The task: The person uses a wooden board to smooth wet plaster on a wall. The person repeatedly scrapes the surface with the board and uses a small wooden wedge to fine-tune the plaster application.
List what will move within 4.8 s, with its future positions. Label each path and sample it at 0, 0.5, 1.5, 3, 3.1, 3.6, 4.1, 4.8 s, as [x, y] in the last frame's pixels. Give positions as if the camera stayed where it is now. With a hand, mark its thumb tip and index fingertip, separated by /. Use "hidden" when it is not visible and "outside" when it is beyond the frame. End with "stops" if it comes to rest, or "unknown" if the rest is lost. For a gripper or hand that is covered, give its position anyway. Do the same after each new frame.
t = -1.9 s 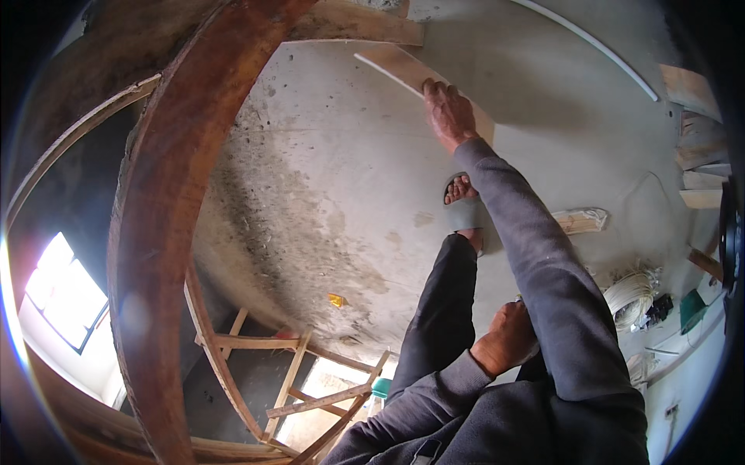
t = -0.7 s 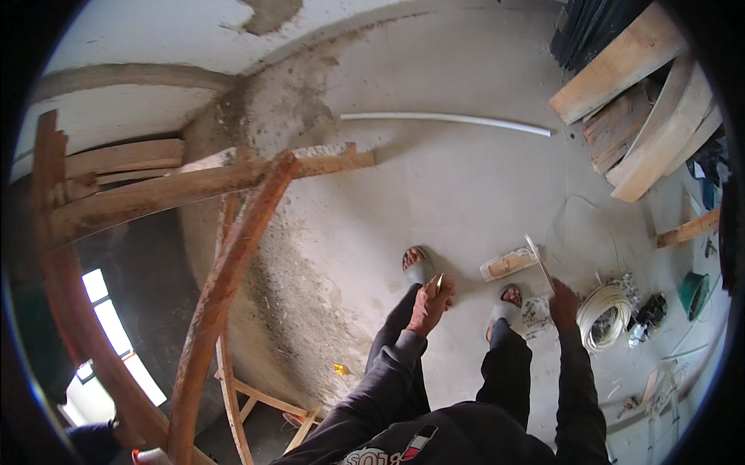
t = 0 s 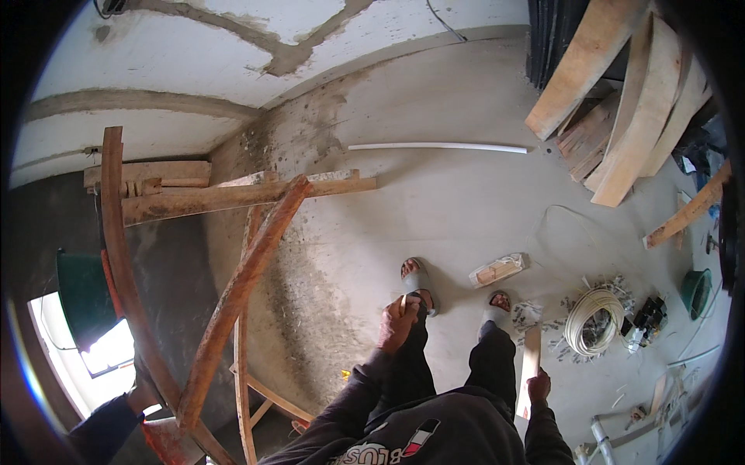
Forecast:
flat wooden board: [531, 367] [544, 365] [551, 265] [511, 99] [500, 91] [507, 66] [492, 73] [477, 96]
small wooden wedge: [404, 302] [361, 323] [354, 228] [447, 128] [443, 128] [434, 121] [439, 119] [437, 127]
left hand: [416, 304]/[418, 304] [374, 319]/[377, 317] [369, 222]/[374, 225] [453, 124]/[455, 124] [448, 124]/[451, 126] [441, 119]/[442, 117] [445, 116]/[447, 116] [444, 124]/[447, 124]
right hand: [532, 379]/[535, 370] [546, 378]/[549, 371] [547, 286]/[555, 276] [510, 106]/[513, 102] [500, 98]/[503, 95] [505, 75]/[508, 73] [496, 85]/[497, 80] [483, 110]/[483, 99]

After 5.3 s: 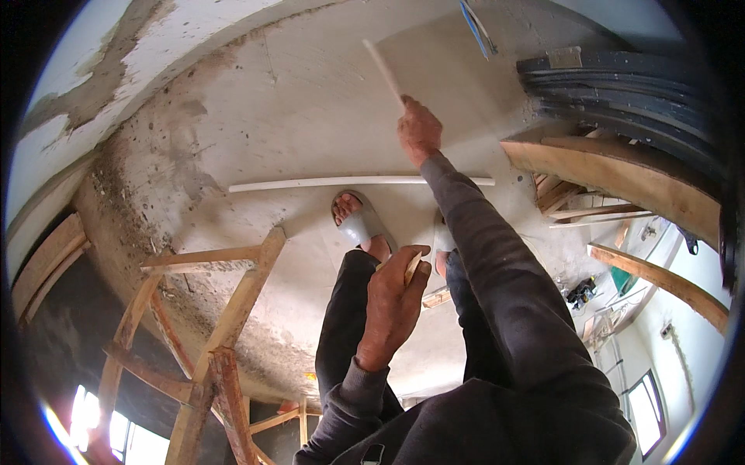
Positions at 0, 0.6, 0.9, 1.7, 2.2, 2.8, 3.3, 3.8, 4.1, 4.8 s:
flat wooden board: [393, 88] [462, 37] [436, 32] [379, 58] [332, 60] [279, 104] [309, 104] [387, 28] [331, 31] [255, 84]
small wooden wedge: [412, 266] [397, 267] [397, 262] [347, 268] [305, 283] [294, 279] [300, 275] [298, 271] [297, 268] [300, 260]
left hand: [423, 265]/[424, 253] [408, 264]/[408, 249] [408, 261]/[407, 244] [359, 248]/[358, 234] [308, 258]/[313, 243] [293, 254]/[299, 241] [296, 251]/[308, 239] [296, 251]/[306, 240] [295, 245]/[307, 233] [301, 239]/[312, 228]
right hand: [406, 115]/[403, 98] [469, 53]/[471, 41] [436, 50]/[442, 38] [383, 87]/[387, 73] [349, 80]/[343, 66] [301, 119]/[293, 106] [330, 119]/[325, 105] [398, 45]/[400, 31] [335, 53]/[342, 40] [277, 96]/[269, 85]

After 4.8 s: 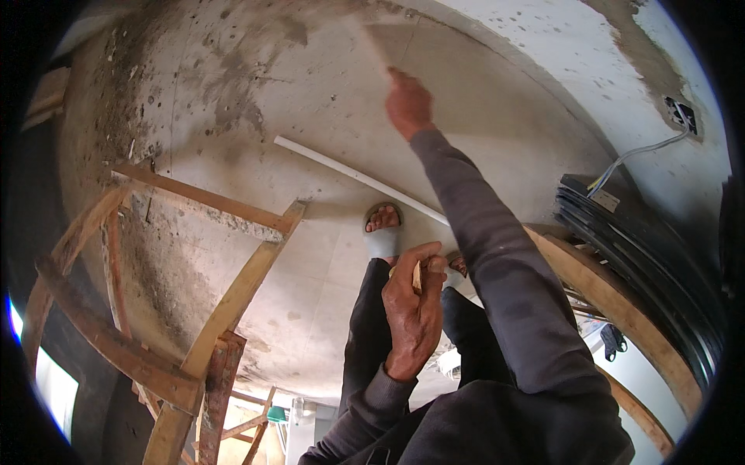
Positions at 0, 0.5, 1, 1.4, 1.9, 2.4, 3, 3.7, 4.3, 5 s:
flat wooden board: [382, 60] [426, 87] [503, 25] [493, 58] [500, 70] [485, 86] [474, 76] [451, 37] [438, 35] [424, 28]
small wooden wedge: [417, 276] [403, 269] [409, 266] [408, 265] [401, 265] [421, 250] [404, 215] [359, 254] [368, 244] [360, 240]
left hand: [440, 261]/[436, 250] [421, 256]/[421, 248] [428, 257]/[430, 248] [427, 257]/[427, 250] [419, 256]/[419, 248] [438, 244]/[438, 236] [418, 213]/[419, 198] [376, 239]/[380, 229] [382, 226]/[388, 220] [374, 225]/[376, 215]
right hand: [394, 87]/[393, 72] [449, 114]/[445, 103] [532, 49]/[522, 31] [520, 81]/[512, 70] [519, 93]/[516, 80] [507, 107]/[502, 94] [492, 96]/[489, 86] [474, 50]/[467, 40] [462, 49]/[457, 39] [444, 45]/[439, 33]

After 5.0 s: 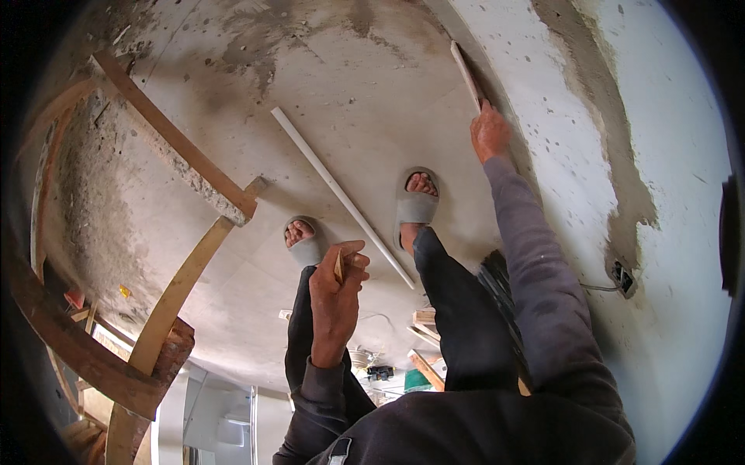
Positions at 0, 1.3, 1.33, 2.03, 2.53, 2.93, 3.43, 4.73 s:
flat wooden board: [473, 88] [443, 58] [440, 58] [464, 71] [408, 5] [442, 43] [431, 24] [372, 33]
small wooden wedge: [340, 266] [334, 265] [335, 264] [325, 266] [326, 264] [331, 262] [323, 261] [319, 264]
left hand: [360, 260]/[362, 248] [356, 255]/[359, 244] [357, 255]/[359, 244] [345, 254]/[350, 244] [348, 253]/[351, 243] [351, 259]/[353, 239] [345, 251]/[348, 239] [338, 256]/[342, 244]
right hand: [478, 113]/[481, 100] [439, 79]/[444, 74] [438, 82]/[444, 77] [474, 98]/[476, 83] [421, 21]/[419, 10] [446, 68]/[449, 60] [441, 48]/[445, 39] [398, 43]/[394, 37]

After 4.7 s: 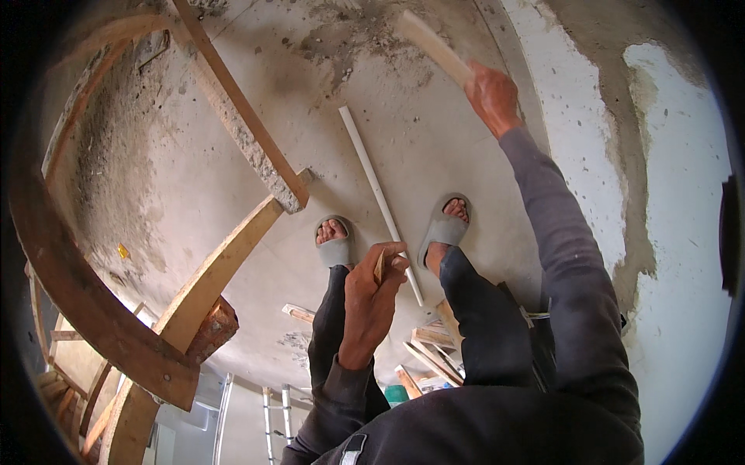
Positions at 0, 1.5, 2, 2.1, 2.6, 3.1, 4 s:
flat wooden board: [452, 64] [436, 104] [400, 116] [402, 140] [406, 161] [408, 159] [387, 208]
small wooden wedge: [380, 266] [382, 277] [380, 279] [379, 279] [382, 280] [382, 283] [357, 301]
white plastic pipe: [383, 206] [383, 206] [383, 206] [383, 206] [383, 206] [383, 206] [372, 265]
left hand: [402, 261]/[403, 251] [399, 277]/[403, 266] [396, 279]/[400, 268] [395, 280]/[399, 268] [394, 288]/[399, 271] [395, 285]/[401, 272] [369, 307]/[374, 293]
right hand: [472, 80]/[470, 73] [452, 98]/[443, 89] [416, 108]/[401, 99] [416, 128]/[404, 122] [426, 158]/[416, 153] [419, 149]/[409, 142] [391, 196]/[388, 195]

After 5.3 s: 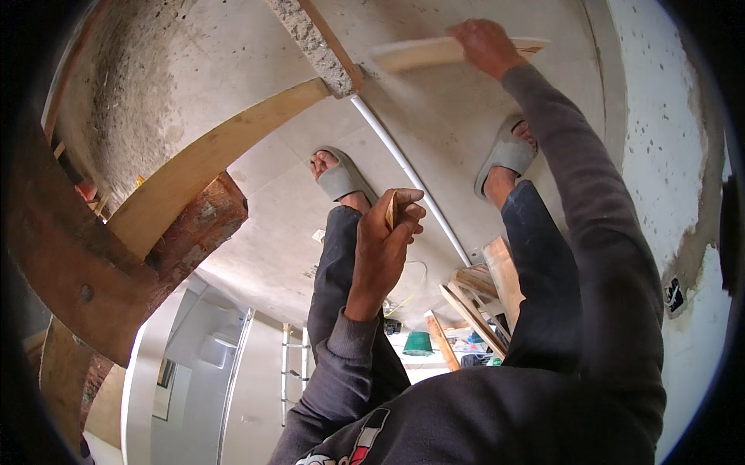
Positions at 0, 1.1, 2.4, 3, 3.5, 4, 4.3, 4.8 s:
flat wooden board: [452, 50] [426, 32] [391, 48] [443, 37] [438, 49] [409, 44] outside [457, 9]
small wooden wedge: [392, 210] [394, 203] [395, 206] [388, 204] [388, 204] [377, 202] stops
left hand: [419, 206]/[421, 198] [417, 198]/[423, 189] [420, 205]/[424, 196] [411, 204]/[416, 194] [412, 202]/[418, 191] [401, 195]/[407, 185] [400, 199]/[406, 187] [406, 203]/[411, 193]
right hand: [466, 38]/[453, 32] [436, 37]/[438, 38] [441, 52]/[433, 21] [484, 54]/[480, 23] [452, 35]/[437, 23] [421, 26]/[402, 16] outside [474, 2]/outside

